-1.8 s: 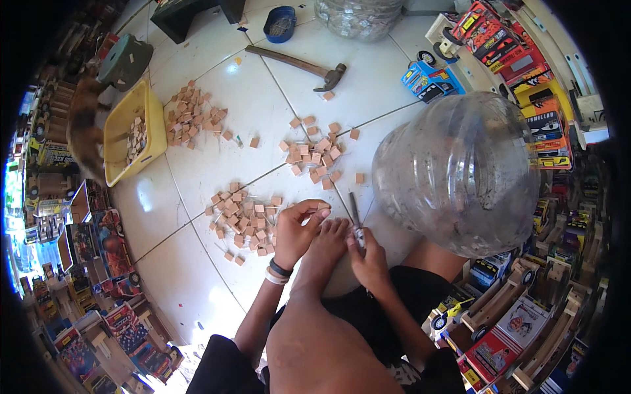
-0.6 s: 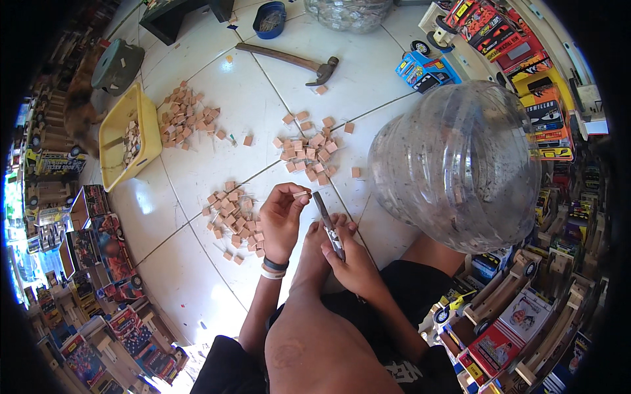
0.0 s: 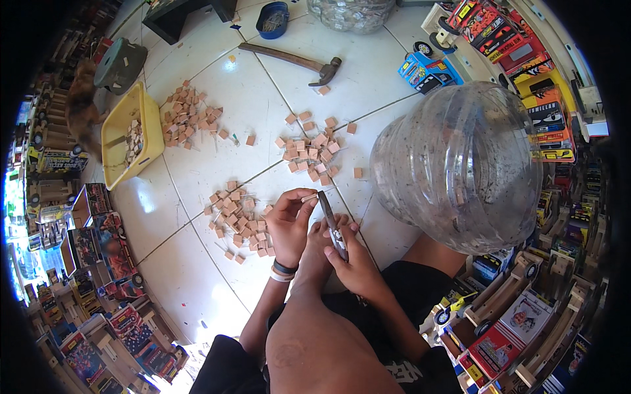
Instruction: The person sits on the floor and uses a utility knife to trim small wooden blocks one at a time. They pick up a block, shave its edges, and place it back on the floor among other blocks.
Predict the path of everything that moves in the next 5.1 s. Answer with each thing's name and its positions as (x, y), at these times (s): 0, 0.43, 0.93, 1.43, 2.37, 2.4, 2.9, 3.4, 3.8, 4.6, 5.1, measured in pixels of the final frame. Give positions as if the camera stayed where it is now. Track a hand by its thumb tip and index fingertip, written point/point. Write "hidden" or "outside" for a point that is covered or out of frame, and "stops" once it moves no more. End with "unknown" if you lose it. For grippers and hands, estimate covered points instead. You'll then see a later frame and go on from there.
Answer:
metal cutting pliers: (334, 229) (328, 224) (343, 221) (344, 226) (355, 239) (355, 239) (349, 238) (349, 239) (348, 235) (365, 224) (338, 236)
small wooden block with nail: (307, 199) (302, 197) (298, 187) (301, 194) (306, 194) (308, 195) (319, 203) (319, 204) (321, 206) hidden hidden
left hand: (313, 200)/(309, 192) (303, 199)/(302, 190) (295, 189)/(302, 187) (301, 195)/(305, 193) (304, 198)/(310, 193) (305, 199)/(310, 194) (322, 208)/(323, 201) (322, 209)/(324, 202) (323, 209)/(325, 202) (291, 229)/(286, 218) (306, 202)/(299, 190)
right hand: (326, 250)/(329, 232) (331, 244)/(336, 217) (343, 240)/(348, 210) (345, 244)/(345, 217) (345, 254)/(344, 233) (346, 252)/(346, 231) (343, 258)/(334, 236) (340, 258)/(333, 247) (335, 248)/(337, 242) (357, 237)/(361, 217) (332, 254)/(334, 234)

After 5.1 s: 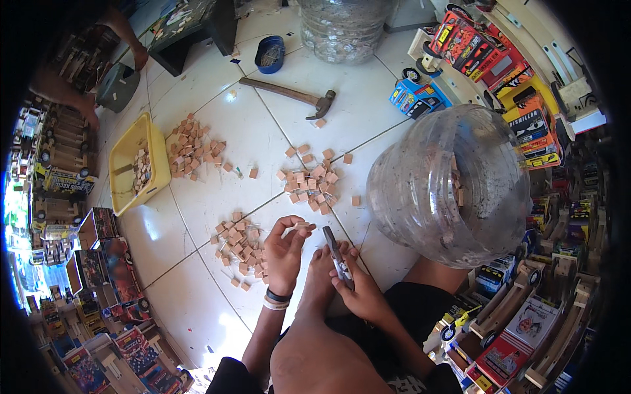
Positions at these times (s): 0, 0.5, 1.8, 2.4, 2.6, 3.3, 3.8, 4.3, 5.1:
metal cutting pliers: (339, 261) (342, 260) (353, 255) (344, 263) (343, 264) (348, 267) (342, 273) (344, 273) (363, 262)
small wooden block with nail: (302, 227) (312, 232) (296, 228) (303, 234) (300, 237) (312, 241) (318, 248) (319, 249) (314, 212)
left hand: (307, 231)/(300, 219) (314, 234)/(312, 229) (296, 232)/(294, 221) (303, 236)/(303, 226) (316, 235)/(312, 218) (308, 241)/(311, 236) (317, 248)/(318, 244) (320, 251)/(320, 246) (309, 226)/(308, 214)
right hand: (334, 279)/(335, 260) (338, 277)/(344, 251) (355, 272)/(356, 243) (343, 277)/(347, 249) (340, 278)/(342, 251) (341, 287)/(338, 266) (341, 293)/(331, 271) (340, 295)/(330, 274) (353, 270)/(355, 253)

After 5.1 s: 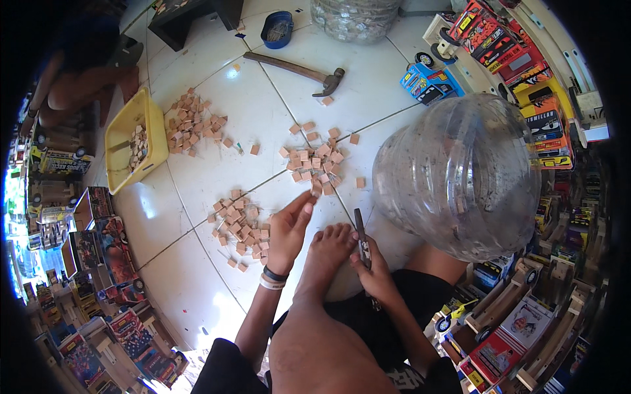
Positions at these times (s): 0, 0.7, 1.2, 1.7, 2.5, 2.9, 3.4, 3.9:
metal cutting pliers: (364, 246) (356, 243) (353, 245) (348, 248) (344, 249) (335, 244) (335, 245) (342, 248)
small wooden block with nail: (292, 213) (292, 212) (269, 172) stops
small wooden block with nail: (298, 234) (298, 234) (298, 234) (313, 221) (319, 219) (311, 217) (311, 219) (300, 217)
left hand: (312, 207)/(310, 194) (295, 215)/(292, 208) (299, 239)/(295, 229) (314, 225)/(315, 215) (317, 224)/(322, 212) (312, 220)/(314, 209) (308, 222)/(311, 215) (302, 217)/(304, 224)
right hand: (353, 255)/(357, 236) (346, 259)/(350, 235) (344, 261)/(353, 233) (344, 263)/(350, 234) (337, 263)/(342, 238) (339, 259)/(343, 231) (345, 259)/(347, 228) (344, 262)/(345, 229)

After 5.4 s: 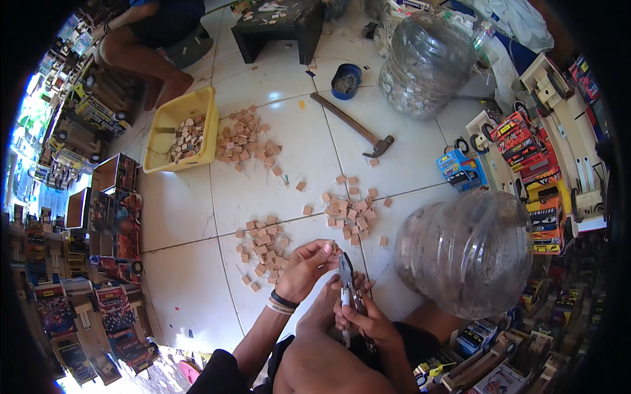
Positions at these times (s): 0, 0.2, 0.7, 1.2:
metal cutting pliers: (348, 293) (362, 293) (356, 294) (365, 285)
small wooden block with nail: (333, 247) (330, 240) (344, 258) (353, 254)
left hand: (326, 244)/(335, 245) (326, 241)/(332, 242) (344, 260)/(347, 258) (353, 257)/(356, 254)
right hand: (342, 310)/(335, 290) (350, 307)/(353, 281) (349, 307)/(343, 292) (354, 293)/(361, 287)

